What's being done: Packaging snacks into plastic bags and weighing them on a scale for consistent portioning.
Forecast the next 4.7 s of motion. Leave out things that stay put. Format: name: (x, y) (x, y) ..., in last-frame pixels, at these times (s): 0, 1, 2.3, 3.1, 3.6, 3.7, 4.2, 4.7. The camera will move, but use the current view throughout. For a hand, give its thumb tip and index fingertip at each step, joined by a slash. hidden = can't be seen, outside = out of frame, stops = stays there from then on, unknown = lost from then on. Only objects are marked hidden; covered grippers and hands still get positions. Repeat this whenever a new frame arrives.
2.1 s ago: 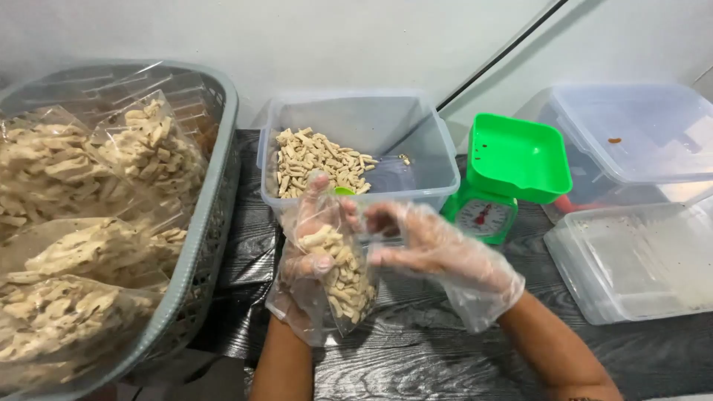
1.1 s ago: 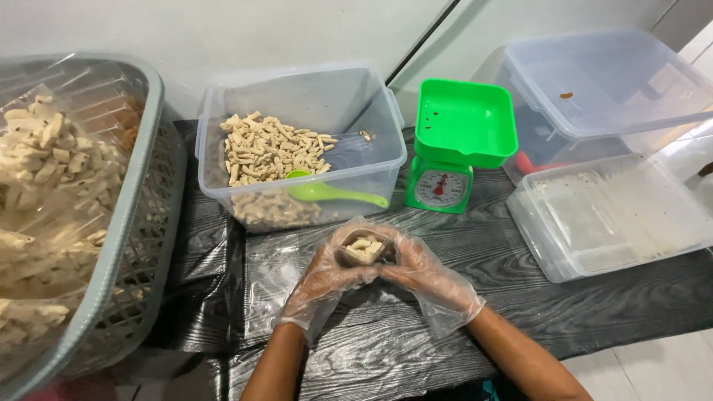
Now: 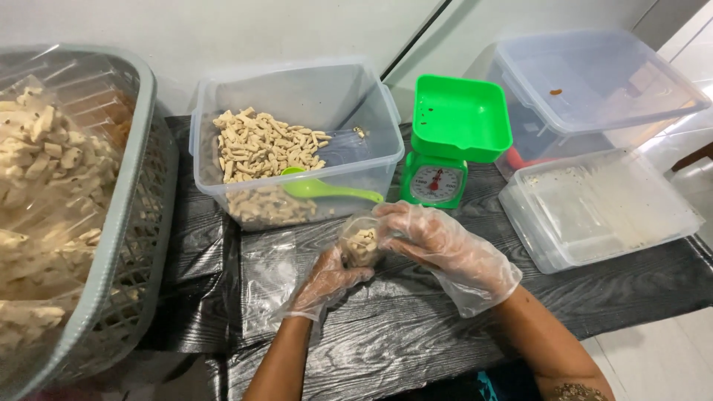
clear plastic bag filled with snack sticks: (362, 243) (468, 99) (466, 103) (491, 74) (365, 279) (363, 282) (360, 290) (360, 294)
left hand: (383, 274)/(366, 239) (373, 267)/(371, 244) (368, 258)/(368, 240) (367, 258)/(369, 239) (344, 249)/(365, 242) (363, 262)/(374, 250) (367, 241)/(360, 242) (359, 245)/(355, 246)
right hand: (385, 241)/(376, 214) (505, 53)/(508, 51) (388, 262)/(386, 263) (553, 25)/(573, 8) (364, 232)/(369, 242) (357, 230)/(364, 238) (370, 241)/(370, 212) (381, 241)/(379, 232)

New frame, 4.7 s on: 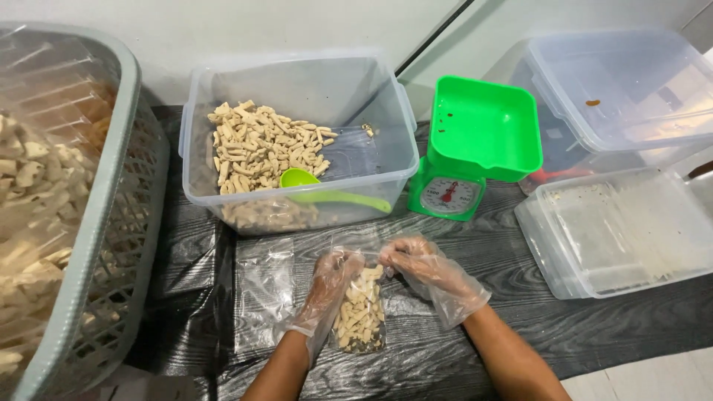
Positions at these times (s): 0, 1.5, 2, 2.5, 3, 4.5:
clear plastic bag filled with snack sticks: (360, 305) (361, 305) (357, 297) (367, 289) (351, 260) outside
left hand: (363, 259)/(358, 258) (349, 257)/(357, 257) (373, 275)/(376, 265) (355, 286)/(391, 268) (352, 299)/(365, 251) (329, 285)/(329, 271)
right hand: (386, 256)/(384, 246) (393, 250)/(372, 269) (402, 252)/(391, 239) (402, 257)/(402, 259) (373, 301)/(357, 245) outside

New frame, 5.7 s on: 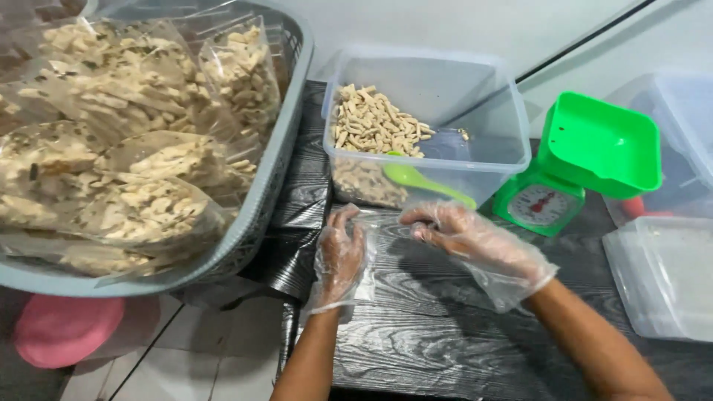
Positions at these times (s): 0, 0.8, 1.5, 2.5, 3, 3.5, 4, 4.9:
clear plastic zip bag: (354, 258) (408, 253) (395, 285) (410, 187) (362, 166) (364, 161) (363, 164) (365, 176)
lime green plastic scoop: (421, 182) (421, 182) (421, 182) (421, 182) (410, 169) (418, 181) (450, 136) (426, 136)
left hand: (358, 228)/(358, 214) (353, 221)/(350, 204) (388, 282)/(384, 192) (436, 205)/(398, 139) (372, 175)/(348, 121) (394, 177)/(351, 132) (379, 180)/(349, 143) (394, 183)/(354, 141)
right hand: (414, 237)/(400, 227) (428, 231)/(421, 225) (419, 283)/(408, 279) (455, 193)/(439, 164) (425, 159)/(416, 157) (440, 169)/(432, 169) (463, 143)/(465, 138) (461, 139)/(453, 138)

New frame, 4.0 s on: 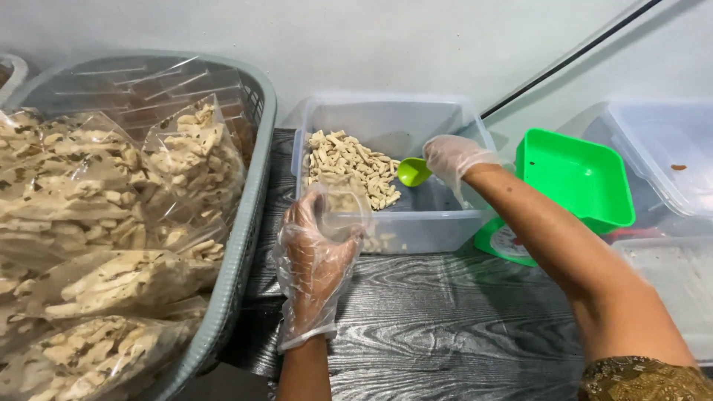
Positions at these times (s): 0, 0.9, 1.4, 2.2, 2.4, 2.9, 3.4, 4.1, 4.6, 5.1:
lime green plastic scoop: (423, 169) (402, 181) (393, 177) (427, 204) (392, 228) (388, 207) (408, 160) (353, 185) (375, 118) (328, 148)
left hand: (359, 236)/(323, 200) (375, 240)/(328, 196) (370, 233)/(326, 193) (380, 234)/(325, 193) (374, 232)/(324, 193) (378, 235)/(328, 200) (374, 234)/(325, 193) (360, 236)/(330, 200) (368, 233)/(323, 178) (362, 238)/(326, 192)
right hand: (437, 175)/(438, 170) (438, 182)/(428, 181) (450, 188)/(446, 204) (440, 193)/(441, 204) (417, 204)/(412, 213) (416, 208)/(410, 205) (459, 163)/(450, 168) (400, 182)/(386, 179) (421, 165)/(400, 168) (333, 193)/(354, 198)

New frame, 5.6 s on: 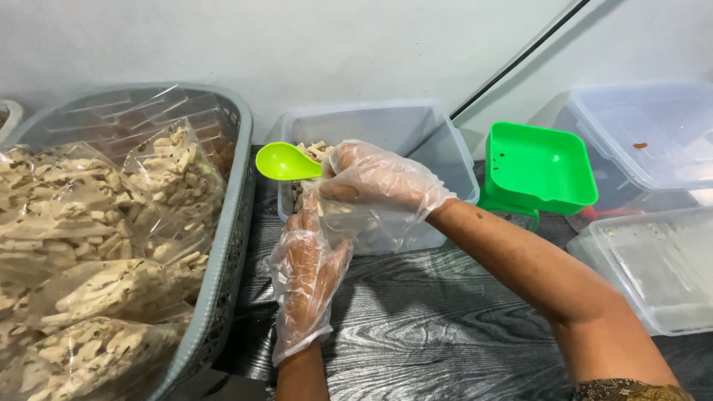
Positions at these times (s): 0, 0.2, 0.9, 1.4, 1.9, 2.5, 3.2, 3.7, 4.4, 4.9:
lime green plastic scoop: (301, 166) (306, 134) (397, 192) (365, 232) (364, 226) (376, 161) (344, 175) (395, 195) (383, 193) (387, 167)
left hand: (347, 242)/(310, 194) (349, 236)/(306, 187) (346, 236)/(310, 206) (355, 236)/(304, 196) (355, 234)/(304, 197) (360, 229)/(305, 198) (360, 232)/(307, 200) stops
right hand: (318, 183)/(343, 192) (322, 164)/(343, 183) (418, 173)/(408, 174) (386, 202)/(373, 220) (383, 225)/(381, 223) (415, 157)/(405, 149) (438, 199)/(435, 211) (405, 177)/(402, 182) (419, 190)/(415, 190) (427, 163)/(417, 161)

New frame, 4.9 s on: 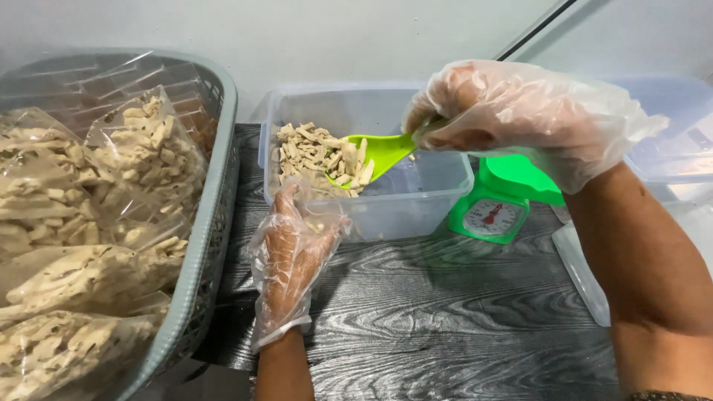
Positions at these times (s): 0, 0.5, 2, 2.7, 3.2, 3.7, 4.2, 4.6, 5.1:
clear plastic zip bag: (319, 216) (320, 217) (318, 210) (316, 208) (319, 213) (312, 217) (302, 215) (307, 215) (320, 211)
lime green plastic scoop: (381, 151) (342, 166) (272, 132) (278, 133) (290, 107) (317, 89) (368, 187) (364, 192) (380, 146)
left hand: (350, 224)/(296, 181) (355, 226)/(322, 178) (338, 225)/(295, 175) (338, 226)/(301, 180) (336, 223)/(291, 170) (343, 233)/(303, 185) (340, 221)/(279, 178) (342, 217)/(280, 174) (351, 219)/(299, 175)
right hand: (424, 149)/(412, 146) (373, 173)/(390, 189) (286, 178)/(289, 184) (306, 173)/(328, 190) (318, 147)/(329, 162) (357, 128)/(341, 138) (389, 181)/(379, 178) (391, 192)/(385, 187) (432, 146)/(409, 140)

